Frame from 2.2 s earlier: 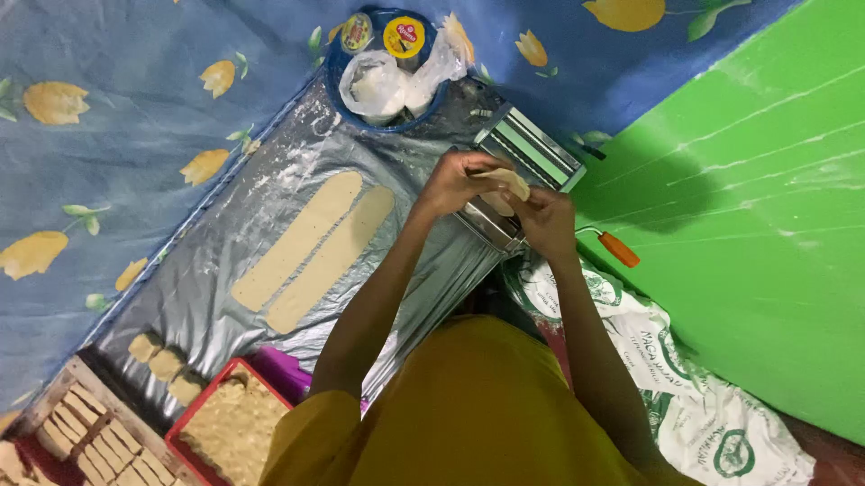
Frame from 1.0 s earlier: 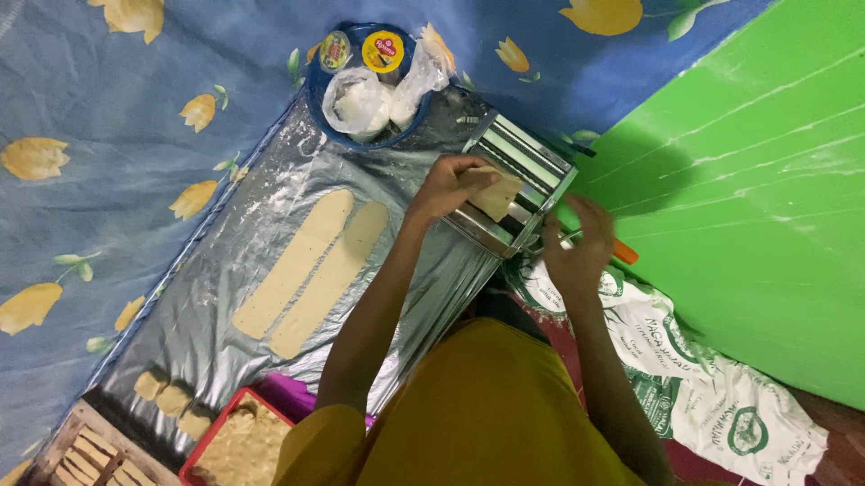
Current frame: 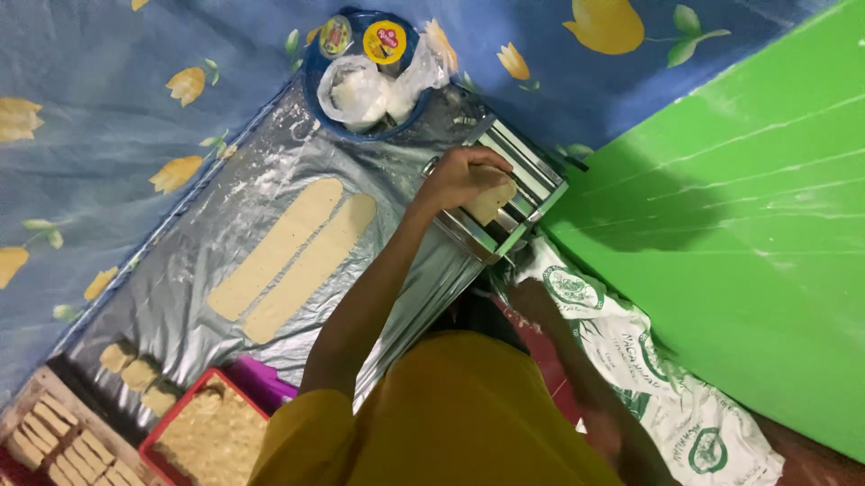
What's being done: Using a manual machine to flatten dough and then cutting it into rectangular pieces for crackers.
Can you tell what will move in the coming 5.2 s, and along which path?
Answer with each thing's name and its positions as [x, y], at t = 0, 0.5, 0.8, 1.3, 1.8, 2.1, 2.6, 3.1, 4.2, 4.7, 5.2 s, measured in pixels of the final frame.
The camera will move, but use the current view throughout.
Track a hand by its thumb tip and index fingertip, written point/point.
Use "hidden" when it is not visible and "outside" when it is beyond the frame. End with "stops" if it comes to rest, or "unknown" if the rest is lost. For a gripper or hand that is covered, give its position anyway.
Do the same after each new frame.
flat piece of dough: [489, 197] [495, 193] [488, 193] [488, 193] [494, 180] [482, 184] [457, 207] [462, 211] [435, 230] [440, 236] [430, 243]
pasta machine crank with orange handle: [524, 290] [520, 330] [529, 328] [601, 265] [570, 256] [536, 293] [572, 299] [599, 233] [598, 268] [567, 238] [532, 306]
left hand: [505, 180]/[508, 171] [499, 179]/[507, 155] [418, 235]/[432, 242] [460, 219]/[476, 210] [463, 208]/[463, 199] [455, 202]/[456, 201] [440, 219]/[443, 220] [438, 223]/[437, 220] [407, 254]/[414, 246] [412, 260]/[418, 249] [399, 279]/[404, 266]
right hand: [513, 293]/[517, 291] [500, 332]/[519, 342] [513, 330]/[538, 344] [577, 265]/[604, 283] [553, 259]/[547, 255] [512, 295]/[533, 306] [544, 307]/[576, 303] [575, 229]/[597, 244] [569, 266]/[608, 264] [545, 233]/[567, 248] [506, 309]/[534, 308]

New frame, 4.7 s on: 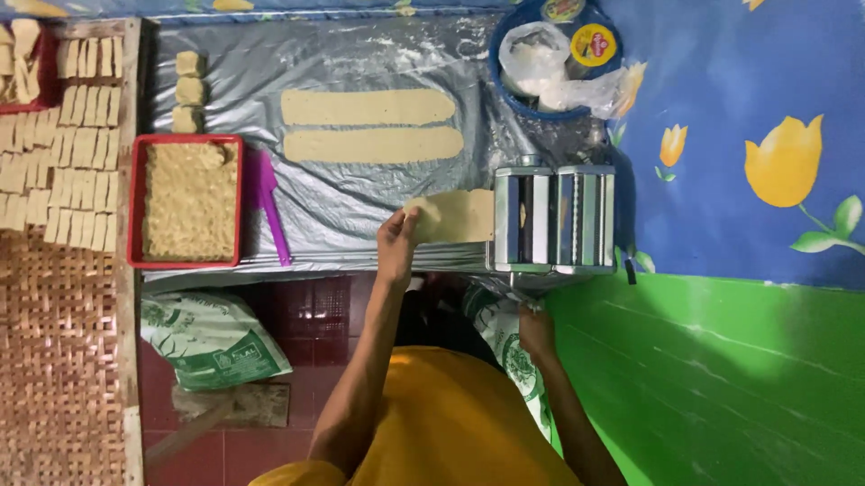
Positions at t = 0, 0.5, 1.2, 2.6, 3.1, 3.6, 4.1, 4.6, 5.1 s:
flat piece of dough: [450, 217] [438, 214] [379, 215] [336, 231] [310, 235] [281, 228] [330, 246] [313, 238] [312, 240]
pasta machine crank with orange handle: [532, 321] [457, 332] [460, 358] stops
left hand: [414, 211]/[426, 209] [392, 212]/[405, 209] [346, 206]/[359, 200] [280, 222]/[300, 222] [299, 236]/[319, 229] [279, 232]/[290, 225] [260, 236]/[277, 230] [275, 241]/[266, 226] [279, 254]/[264, 228]
right hand: [522, 303]/[525, 329] [439, 317]/[457, 337] [478, 311]/[494, 311] [362, 212]/[370, 213] [301, 236]/[301, 227] [263, 268]/[259, 245] [352, 237]/[334, 227] [335, 232]/[331, 221] [319, 238]/[320, 221]

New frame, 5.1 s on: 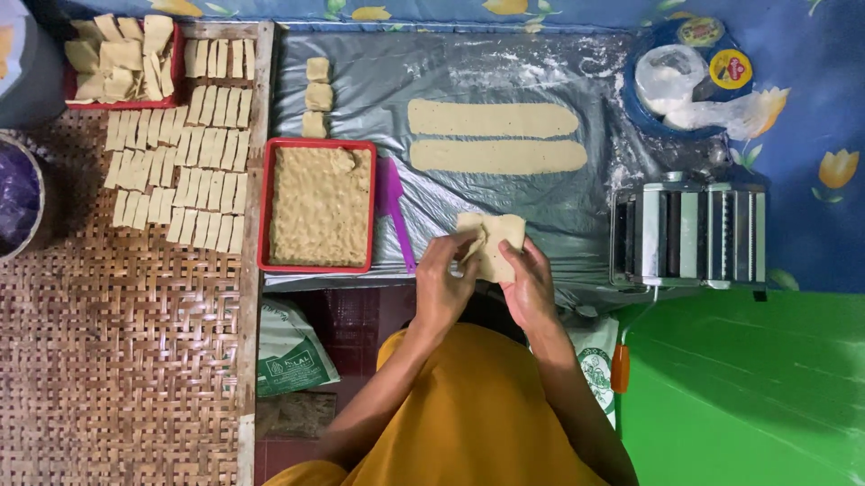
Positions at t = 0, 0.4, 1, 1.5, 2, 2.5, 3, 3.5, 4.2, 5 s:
flat piece of dough: [491, 246] [493, 245] [482, 245] [480, 246] [478, 236] [480, 235] [473, 233] [478, 241] [479, 235] [485, 236]
left hand: [474, 259]/[471, 233] [485, 274]/[485, 251] [470, 244]/[478, 233] [485, 256]/[481, 230] [479, 246]/[488, 228] [471, 239]/[482, 218] [485, 245]/[476, 221] [486, 245]/[479, 223] [481, 237]/[490, 224] [482, 238]/[489, 230]
right hand: [504, 244]/[497, 227] [511, 241]/[504, 229] [497, 247]/[498, 239] [493, 258]/[494, 233] [486, 254]/[490, 220] [481, 258]/[486, 228] [491, 251]/[496, 228] [498, 254]/[499, 228] [488, 263]/[496, 225] [490, 264]/[495, 255]

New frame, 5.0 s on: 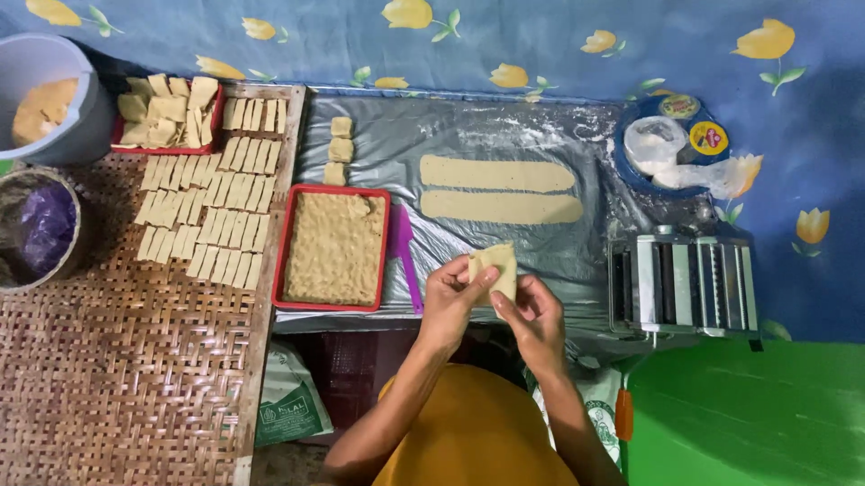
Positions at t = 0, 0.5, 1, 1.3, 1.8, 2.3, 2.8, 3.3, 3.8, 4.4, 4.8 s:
flat piece of dough: [493, 270] [502, 272] [496, 275] [495, 288] [493, 294] [507, 284] [514, 281] [506, 281] [493, 287] [493, 288] [493, 278]
left hand: [491, 270]/[497, 264] [495, 269]/[507, 261] [496, 274]/[499, 263] [497, 278]/[500, 270] [490, 272]/[500, 268] [499, 284]/[499, 268] [492, 285]/[488, 261] [497, 291]/[485, 255] [500, 291]/[498, 297] [496, 294]/[494, 295] [493, 283]/[495, 282]
right hand: [497, 297]/[502, 289] [522, 282]/[508, 285] [496, 299]/[498, 294] [530, 277]/[541, 251] [511, 278]/[507, 259] [523, 268]/[527, 257] [530, 264]/[528, 257] [527, 265]/[524, 256] [509, 275]/[504, 260] [501, 282]/[499, 271] [500, 280]/[496, 270]

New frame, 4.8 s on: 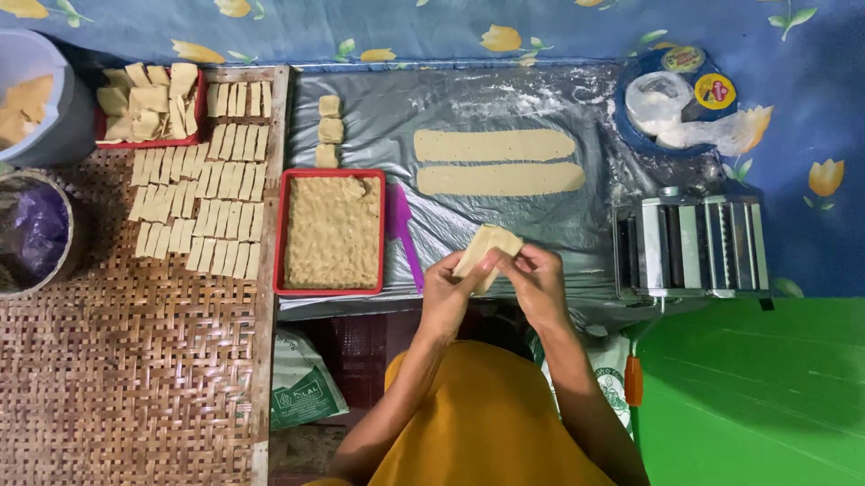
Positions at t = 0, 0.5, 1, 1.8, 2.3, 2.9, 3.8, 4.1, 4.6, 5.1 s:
flat piece of dough: [488, 257] [489, 250] [481, 254] [480, 256] [475, 262] [484, 267] [478, 272] [474, 268] [471, 256] [480, 266]
left hand: [488, 262]/[491, 260] [481, 260]/[485, 262] [478, 247]/[484, 237] [492, 244]/[501, 241] [487, 235]/[495, 238] [481, 236]/[501, 242] [462, 241]/[479, 241] [466, 251]/[482, 255] [470, 247]/[477, 242] [476, 255]/[480, 245]
right hand: [495, 258]/[492, 248] [491, 250]/[492, 235] [487, 262]/[486, 241] [484, 269]/[481, 256] [480, 277]/[478, 280] [485, 279]/[480, 275] [478, 282]/[473, 279] [477, 282]/[473, 278] [486, 284]/[482, 286] [492, 290]/[485, 288]

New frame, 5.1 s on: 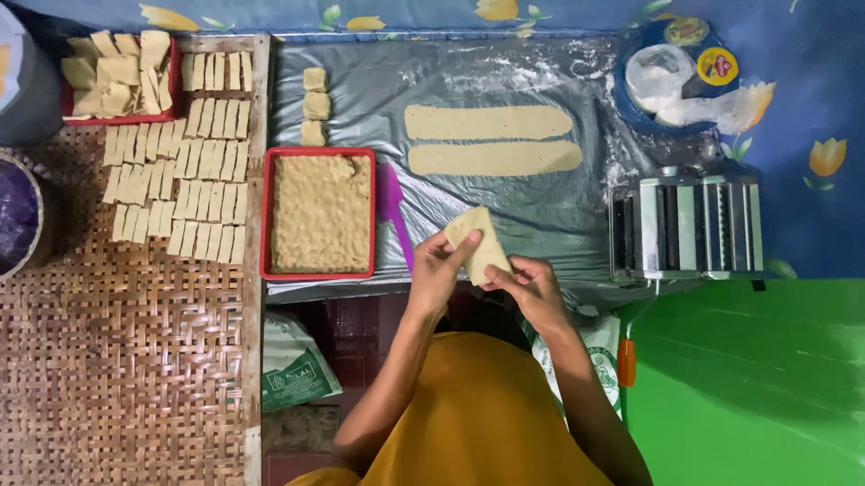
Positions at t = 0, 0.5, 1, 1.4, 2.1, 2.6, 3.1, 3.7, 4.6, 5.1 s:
flat piece of dough: [478, 246] [473, 245] [508, 270] [560, 244] [619, 247] [640, 253] [643, 250] [647, 245] [679, 236] [683, 234]
left hand: [474, 235]/[479, 224] [480, 254]/[470, 226] [507, 282]/[519, 269] [525, 257]/[532, 232] [603, 239]/[601, 225] [629, 249]/[629, 233] [635, 245]/[633, 231] [639, 241]/[635, 229] [662, 229]/[660, 225] [664, 201]/[674, 196]
right hand: [491, 269]/[483, 268] [489, 276]/[481, 261] [545, 246]/[513, 245] [582, 242]/[576, 231] [637, 240]/[642, 231] [667, 246]/[668, 236] [671, 242]/[663, 233] [673, 239]/[670, 233] [699, 246]/[692, 227] [691, 229]/[692, 225]

